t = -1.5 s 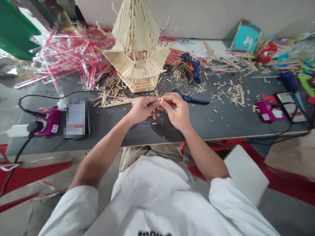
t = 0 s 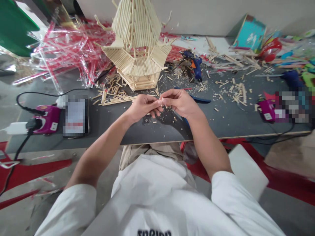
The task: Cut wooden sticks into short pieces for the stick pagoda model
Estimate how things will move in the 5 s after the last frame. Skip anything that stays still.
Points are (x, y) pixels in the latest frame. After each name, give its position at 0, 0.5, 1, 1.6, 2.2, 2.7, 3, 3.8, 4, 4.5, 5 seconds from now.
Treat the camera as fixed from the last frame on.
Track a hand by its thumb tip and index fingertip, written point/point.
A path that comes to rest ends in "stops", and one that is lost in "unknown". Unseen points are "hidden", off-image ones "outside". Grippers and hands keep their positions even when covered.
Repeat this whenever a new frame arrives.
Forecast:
blue cutting pliers: (191, 100) (191, 100) (181, 103) (182, 99) (164, 103) (164, 103) stops
short wooden stick: (162, 101) (162, 101) (158, 98) (158, 97) (157, 96) (157, 96) (157, 95) (155, 96) stops
left hand: (165, 101)/(162, 108) (167, 102)/(163, 108) (161, 98)/(160, 102) (160, 98)/(159, 102) (163, 95)/(157, 103) (161, 96)/(157, 103) (160, 96)/(156, 103) (158, 98)/(155, 104) stops
right hand: (161, 100)/(162, 97) (160, 100)/(160, 98) (178, 117)/(192, 95) (184, 104)/(186, 114) (170, 108)/(172, 118) (170, 111)/(171, 117) (168, 111)/(170, 116) (167, 110)/(172, 118) stops

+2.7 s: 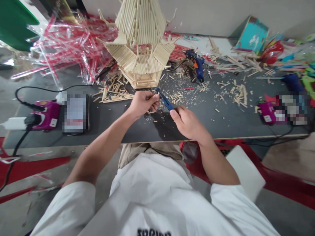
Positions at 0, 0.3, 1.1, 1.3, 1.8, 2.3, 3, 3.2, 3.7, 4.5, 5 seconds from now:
blue cutting pliers: (166, 102) (165, 102) (164, 102) (164, 102) (163, 103) (164, 103) (165, 103) (164, 102) (164, 102) (194, 98) (190, 99)
left hand: (163, 95)/(159, 102) (161, 95)/(158, 102) (160, 96)/(157, 103) (159, 96)/(157, 102) (158, 97)/(155, 105) (158, 97)/(157, 104) (157, 97)/(157, 104) (157, 97)/(157, 104) (158, 97)/(157, 104) (163, 93)/(162, 100) (164, 97)/(163, 101)
right hand: (171, 110)/(172, 117) (170, 110)/(171, 116) (168, 110)/(172, 117) (168, 109)/(172, 117) (167, 109)/(173, 119) (168, 110)/(172, 118) (169, 110)/(173, 119) (168, 110)/(172, 118) (168, 110)/(171, 117) (192, 104)/(202, 103) (186, 102)/(188, 95)

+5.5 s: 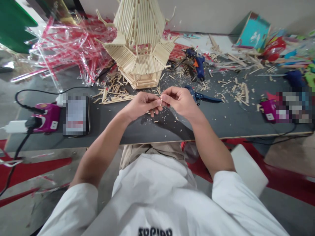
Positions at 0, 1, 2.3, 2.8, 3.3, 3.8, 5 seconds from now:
short wooden stick: (161, 100) (147, 107) hidden hidden hidden hidden hidden
short wooden stick: hidden hidden hidden hidden (139, 103) (138, 97) (133, 85)
left hand: (166, 101)/(163, 108) (145, 107)/(145, 108) (136, 102)/(137, 100) (135, 99)/(138, 98) (138, 102)/(139, 103) (136, 98)/(139, 96) (138, 87)/(135, 92)
right hand: (161, 96)/(162, 99) (163, 97)/(163, 100) (161, 99)/(162, 103) (161, 99)/(162, 103) (163, 98)/(163, 101) (189, 109)/(203, 91) (195, 105)/(200, 112)

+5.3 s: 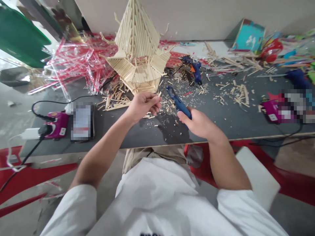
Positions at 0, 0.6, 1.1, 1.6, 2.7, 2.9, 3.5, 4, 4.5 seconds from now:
blue cutting pliers: (179, 104) (171, 104) (167, 102) (166, 103) (189, 100) (187, 103) (190, 100) (190, 100) (187, 105)
short wooden stick: (159, 95) (162, 93) (160, 93) (159, 94) (160, 96) (161, 97) (166, 103) (166, 103) (160, 99)
left hand: (164, 97)/(161, 102) (167, 93)/(162, 102) (163, 94)/(158, 102) (162, 95)/(158, 106) (164, 97)/(164, 104) (163, 98)/(165, 102) (158, 107)/(171, 105) (168, 103)/(166, 110) (165, 100)/(164, 105)
right hand: (177, 112)/(182, 119) (169, 112)/(173, 118) (170, 111)/(174, 120) (169, 111)/(172, 120) (186, 106)/(196, 106) (185, 109)/(197, 101) (165, 110)/(168, 100) (165, 107)/(166, 96) (186, 115)/(198, 97)

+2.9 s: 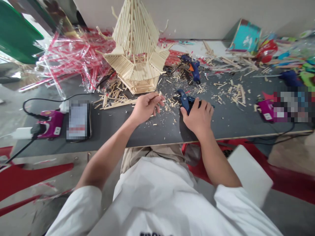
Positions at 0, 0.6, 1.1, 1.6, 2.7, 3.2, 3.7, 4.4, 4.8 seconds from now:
blue cutting pliers: (186, 102) (189, 99) (189, 99) (185, 104) (166, 103) (163, 102) stops
short wooden stick: (160, 95) (165, 101) (165, 101) (159, 97) (157, 95) stops
left hand: (162, 96)/(164, 101) (157, 106)/(170, 103) (167, 102)/(165, 109) (164, 98)/(163, 104) (161, 95)/(159, 103) (160, 96)/(159, 105) (158, 97)/(158, 104) stops
right hand: (184, 107)/(195, 99) (164, 109)/(167, 99) (164, 106)/(165, 95) (184, 113)/(196, 96) (170, 108)/(174, 119) (168, 109)/(172, 119) (167, 109)/(172, 119) (167, 110)/(171, 116) (166, 110)/(171, 116)

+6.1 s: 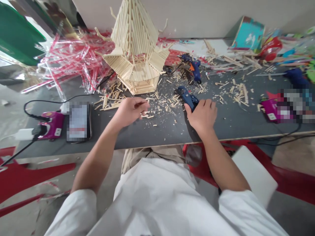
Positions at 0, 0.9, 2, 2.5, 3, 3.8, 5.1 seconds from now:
blue cutting pliers: (188, 100) (189, 100) (189, 100) (189, 100) (189, 99) (177, 106) (170, 101)
left hand: (150, 106)/(149, 110) (134, 119)/(138, 119) (133, 108)/(136, 104) unknown
right hand: (186, 103)/(199, 104) (186, 104)/(199, 103) (186, 105)/(199, 103) (186, 105)/(199, 103) (187, 105)/(199, 103) (183, 107)/(181, 123) (175, 107)/(175, 120)

